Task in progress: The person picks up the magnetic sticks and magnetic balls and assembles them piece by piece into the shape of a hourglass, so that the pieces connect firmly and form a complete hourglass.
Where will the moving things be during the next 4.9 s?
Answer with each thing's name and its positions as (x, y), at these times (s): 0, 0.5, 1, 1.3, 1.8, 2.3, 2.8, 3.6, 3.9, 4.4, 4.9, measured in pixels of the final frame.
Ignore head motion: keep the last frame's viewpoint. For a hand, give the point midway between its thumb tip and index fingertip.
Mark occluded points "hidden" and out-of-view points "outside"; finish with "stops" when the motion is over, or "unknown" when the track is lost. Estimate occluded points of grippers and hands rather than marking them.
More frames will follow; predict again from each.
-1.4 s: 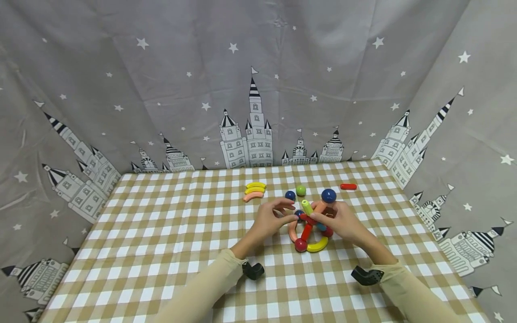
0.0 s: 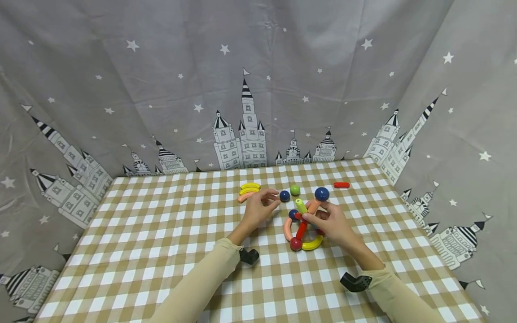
blue magnetic ball: (284, 196) (284, 196) (284, 196) (283, 195) (285, 191) (284, 188) (295, 194) (297, 195) stops
left hand: (270, 197) (271, 195) (278, 195) (277, 195) (278, 191) (277, 187) (288, 193) (290, 193) (293, 195) stops

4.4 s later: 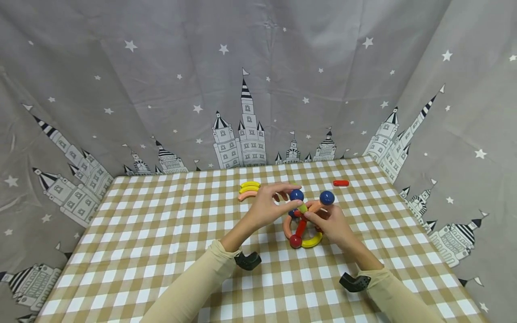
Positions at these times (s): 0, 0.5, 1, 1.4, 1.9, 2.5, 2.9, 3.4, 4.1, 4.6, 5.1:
pink curved magnetic stick: (248, 194) (248, 194) (248, 194) (248, 194) (248, 194) (248, 194) (251, 193) (258, 190) (272, 183) (287, 177) (291, 179)
left hand: (292, 196) (292, 196) (291, 196) (279, 190) (246, 187) (244, 192) (247, 192) (251, 195) (267, 181) (283, 173) (286, 176)

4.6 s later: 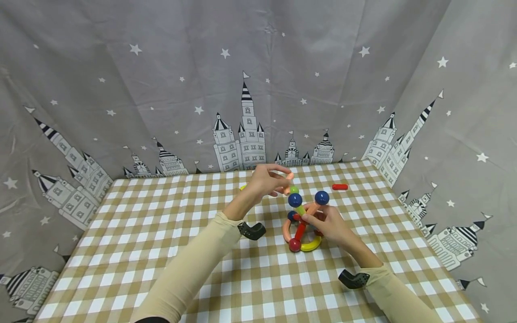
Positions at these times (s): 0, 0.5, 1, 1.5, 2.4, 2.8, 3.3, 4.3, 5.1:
blue magnetic ball: (295, 200) (294, 200) (294, 201) (294, 200) (296, 207) (300, 211) (298, 212) (289, 213) (288, 216)
pink curved magnetic stick: (288, 182) (292, 185) (293, 184) (293, 183) (296, 191) (300, 195) (299, 196) (288, 199) (286, 201)
left hand: (283, 177) (286, 180) (284, 183) (285, 181) (286, 187) (289, 192) (288, 192) (275, 197) (273, 199)
right hand: (292, 215) (292, 215) (293, 215) (300, 205) (302, 201) (300, 200) (300, 200) (320, 198) (332, 187)

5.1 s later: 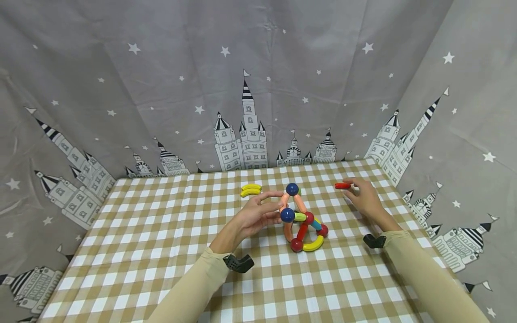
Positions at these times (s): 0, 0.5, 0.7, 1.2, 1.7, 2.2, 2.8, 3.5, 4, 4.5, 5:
multicolored magnetic stick and ball structure: (305, 223) (305, 224) (304, 224) (305, 224) (304, 224) (305, 224) (305, 224) (305, 224) (305, 224) (302, 224) (287, 221)
blue magnetic ball: (288, 215) (287, 216) (287, 216) (287, 217) (286, 216) (286, 217) (286, 217) (286, 217) (287, 217) (284, 217) (267, 214)
pink curved magnetic stick: (284, 200) (283, 202) (283, 202) (283, 202) (283, 201) (283, 202) (283, 202) (283, 202) (283, 202) (281, 202) (265, 199)
short red magnetic stick: (343, 186) (342, 186) (342, 186) (342, 186) (341, 185) (334, 192) (319, 202) (312, 208) (311, 209) (309, 209) (292, 205)
left hand: (273, 198) (272, 199) (272, 199) (272, 199) (272, 199) (272, 199) (272, 200) (272, 200) (272, 200) (269, 200) (253, 197)
right hand: (333, 186) (329, 185) (328, 185) (329, 186) (330, 185) (324, 191) (309, 201) (302, 208) (307, 221) (305, 226) (290, 222)

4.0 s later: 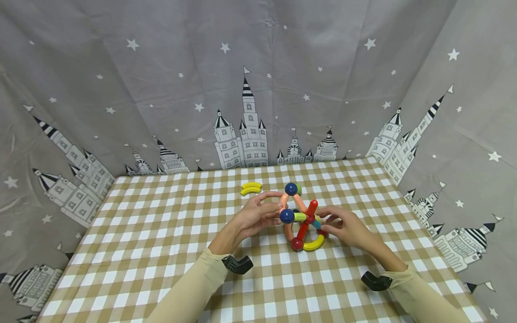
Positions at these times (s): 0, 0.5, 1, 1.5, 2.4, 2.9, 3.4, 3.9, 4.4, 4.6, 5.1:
multicolored magnetic stick and ball structure: (305, 223) (303, 223) (287, 220) (282, 212) stops
blue magnetic ball: (287, 216) (284, 216) (267, 213) (262, 207) stops
pink curved magnetic stick: (284, 201) (281, 201) (265, 198) (259, 193) stops
short red magnetic stick: (312, 208) (309, 208) (292, 204) (286, 195) stops
green magnetic ball: (299, 189) (299, 189) (299, 189) (299, 189) (299, 189) (296, 189) (296, 187) (296, 180) (292, 179) (289, 182) (288, 181)
left hand: (273, 199) (269, 199) (253, 196) (247, 192) stops
right hand: (307, 221) (305, 225) (290, 222) (285, 211) (288, 191) (286, 189) (287, 188) (288, 180) (283, 180) stops

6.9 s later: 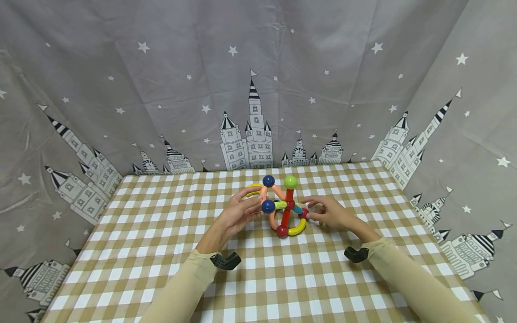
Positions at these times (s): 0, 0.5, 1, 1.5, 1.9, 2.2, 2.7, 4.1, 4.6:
multicolored magnetic stick and ball structure: (286, 211) (282, 213) (259, 217) (243, 218) (234, 220) stops
blue magnetic ball: (268, 206) (263, 209) (238, 213) (220, 216) (211, 218) stops
pink curved magnetic stick: (263, 193) (258, 194) (235, 199) (218, 202) (210, 204) stops
short red magnetic stick: (289, 195) (285, 197) (261, 200) (244, 202) (236, 203) stops
green magnetic ball: (291, 182) (286, 184) (261, 188) (243, 190) (234, 191) stops
yellow curved magnetic stick: (254, 193) (254, 193) (254, 193) (254, 193) (254, 193) (254, 193) (254, 193) (252, 197) (262, 201)
left hand: (252, 192) (247, 194) (224, 197) (206, 201) (197, 203) stops
right hand: (294, 207) (287, 215) (266, 218) (251, 220) (245, 220) (246, 213) (250, 184) (242, 197) (253, 200)

